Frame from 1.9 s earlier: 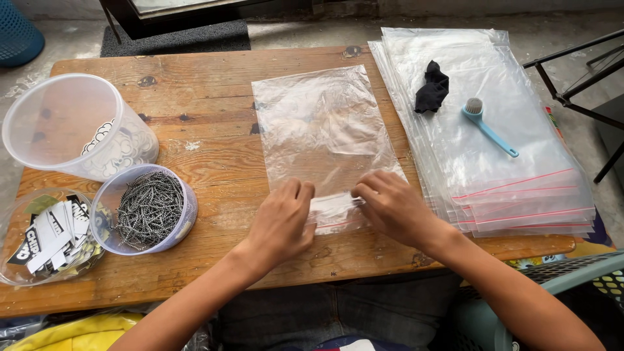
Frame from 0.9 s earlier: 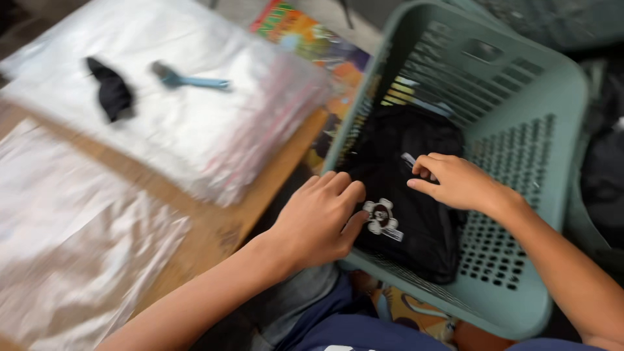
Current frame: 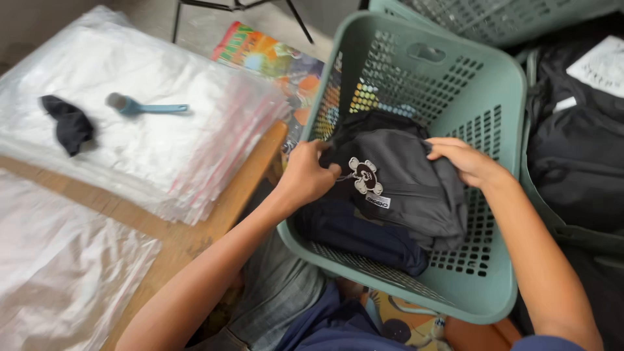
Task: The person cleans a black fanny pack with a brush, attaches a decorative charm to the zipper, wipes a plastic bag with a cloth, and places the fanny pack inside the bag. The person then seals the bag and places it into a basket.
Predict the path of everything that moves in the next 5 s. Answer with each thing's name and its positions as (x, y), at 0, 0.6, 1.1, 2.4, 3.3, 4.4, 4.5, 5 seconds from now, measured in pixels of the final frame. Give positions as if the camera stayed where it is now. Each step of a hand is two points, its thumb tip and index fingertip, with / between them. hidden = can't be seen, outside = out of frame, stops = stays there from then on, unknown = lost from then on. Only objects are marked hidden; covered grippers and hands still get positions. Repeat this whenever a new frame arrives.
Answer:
clear plastic zip bag: (63, 265) (63, 265) (63, 265) (63, 265) (63, 265) (63, 265) (63, 265) (12, 277)
black fanny pack with skull charm: (395, 180) (114, 273) (88, 279) (28, 334) (41, 327) (110, 280) (105, 284) (124, 262)
left hand: (333, 165)/(325, 149) outside (20, 327)/outside outside outside (44, 337)/(35, 295) (43, 334)/(22, 291) (68, 333)/(57, 316)
right hand: (427, 156)/(418, 145) (168, 225)/(155, 207) (101, 225)/(125, 202) outside outside (65, 269)/(46, 218) (57, 292)/(40, 225) (88, 262)/(57, 213)

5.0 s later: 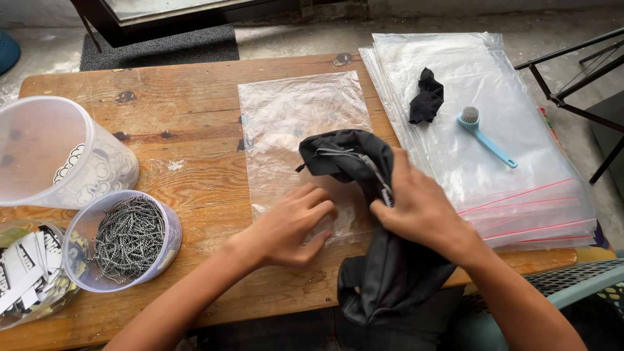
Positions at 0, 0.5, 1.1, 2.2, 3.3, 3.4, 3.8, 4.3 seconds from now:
clear plastic zip bag: (300, 151) (307, 159) (312, 143) (315, 150) (314, 148) (312, 147) (301, 147) (292, 140)
black fanny pack with skull charm: (390, 229) (407, 218) (401, 264) (432, 272) (411, 279) (410, 279) (397, 253) (351, 240)
left hand: (329, 234)/(332, 217) (310, 239)/(304, 235) (315, 200)/(323, 193) (331, 238)/(331, 232) (318, 189)/(312, 197) (317, 185)/(312, 192) (340, 196)/(336, 194) (335, 195)/(327, 198)
right hand: (374, 205)/(388, 158) (398, 194)/(408, 150) (388, 245)/(379, 193) (422, 244)/(407, 197) (410, 262)/(388, 210) (409, 261)/(386, 204) (386, 224)/(398, 182) (365, 181)/(372, 160)

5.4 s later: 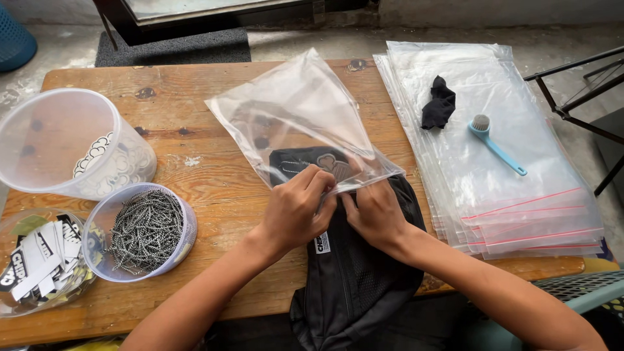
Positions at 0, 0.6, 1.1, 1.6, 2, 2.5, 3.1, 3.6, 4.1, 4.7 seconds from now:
clear plastic zip bag: (304, 132) (309, 137) (320, 147) (333, 147) (341, 140) (336, 135) (335, 136) (335, 138) (338, 139) (340, 140)
black fanny pack with skull charm: (356, 244) (350, 246) (356, 238) (360, 229) (357, 219) (347, 203) (348, 181) (344, 175) (345, 173) (344, 153)
left hand: (334, 190)/(332, 189) (332, 199)/(330, 192) (327, 249)/(290, 189) (331, 265)/(315, 174) (331, 245)/(311, 169) (331, 257)/(310, 173) (315, 231)/(308, 193) (300, 231)/(303, 200) (304, 231)/(304, 204) (322, 234)/(306, 199)
right hand: (342, 191)/(348, 157) (351, 238)/(349, 230) (390, 198)/(395, 173) (404, 213)/(406, 179) (407, 230)/(409, 182) (400, 215)/(411, 187) (401, 209)/(410, 188) (406, 194)/(411, 190) (408, 194)/(410, 190) (389, 209)/(403, 196)

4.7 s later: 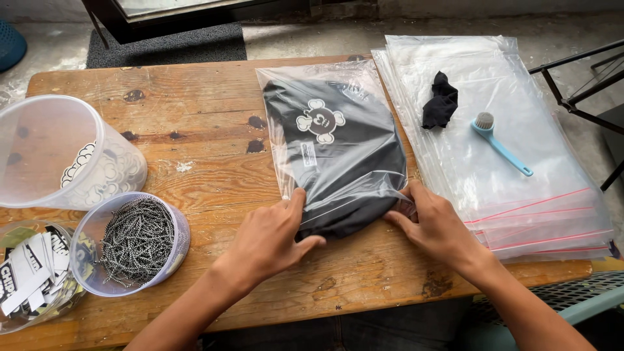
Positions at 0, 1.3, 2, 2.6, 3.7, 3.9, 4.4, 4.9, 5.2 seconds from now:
clear plastic zip bag: (334, 144) (332, 162) (336, 157) (336, 151) (336, 151) (336, 151) (336, 151) (341, 154) (339, 156)
black and white logo sticker: hidden hidden hidden hidden (35, 275) (160, 237) (410, 234) (343, 206) (347, 161)
left hand: (318, 242)/(300, 205) (290, 256)/(296, 223) (295, 238)/(291, 220) (158, 290)/(148, 291) outside (121, 239)/(125, 219) (365, 236)/(361, 212) (338, 223)/(330, 228) (337, 224)/(329, 229)
right hand: (387, 214)/(401, 199) (400, 219)/(399, 208) (422, 217)/(412, 212) (267, 268)/(275, 251) (58, 287)/(34, 270) (174, 248)/(165, 250) (441, 249)/(444, 240) (351, 263)/(349, 225) (340, 224)/(353, 231)

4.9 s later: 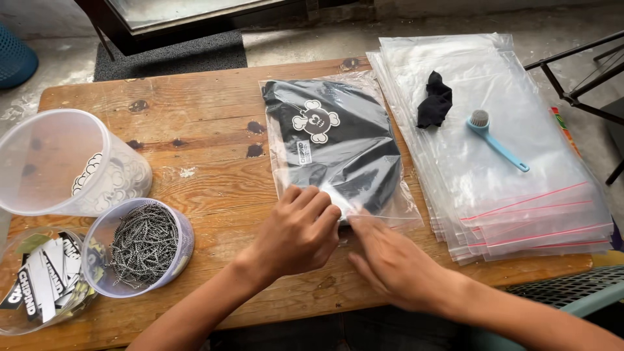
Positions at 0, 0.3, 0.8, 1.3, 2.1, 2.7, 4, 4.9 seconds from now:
black and white logo sticker: (338, 203) (342, 160) (338, 165) stops
left hand: (334, 219)/(325, 225) (332, 220)/(325, 225) (338, 227)/(332, 218) (332, 237)/(326, 214) (337, 234)/(331, 218) stops
right hand: (349, 258)/(346, 221) (338, 221)/(351, 227) (348, 254)/(350, 245) (425, 218)/(429, 214) (414, 219)/(419, 226) (405, 218)/(406, 223) (392, 224)/(393, 226) (374, 222)/(379, 229)

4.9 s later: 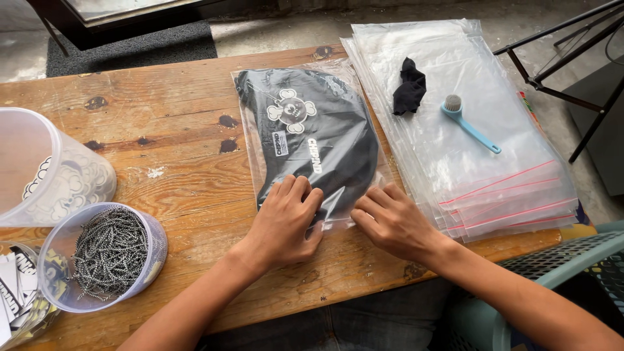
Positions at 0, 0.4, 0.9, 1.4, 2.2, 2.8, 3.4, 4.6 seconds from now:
left hand: (319, 225)/(314, 210) (320, 224)/(314, 210) (319, 225)/(313, 208) (311, 232)/(310, 209) (315, 230)/(310, 208) (313, 232)/(311, 208) (316, 228)/(313, 208) (294, 240)/(310, 205)
right hand: (355, 211)/(360, 219) (354, 211)/(356, 216) (345, 213)/(347, 217) (344, 213)/(350, 219) (345, 213)/(350, 220) (344, 214)/(346, 219) (337, 218)/(337, 223) (323, 218)/(331, 225)

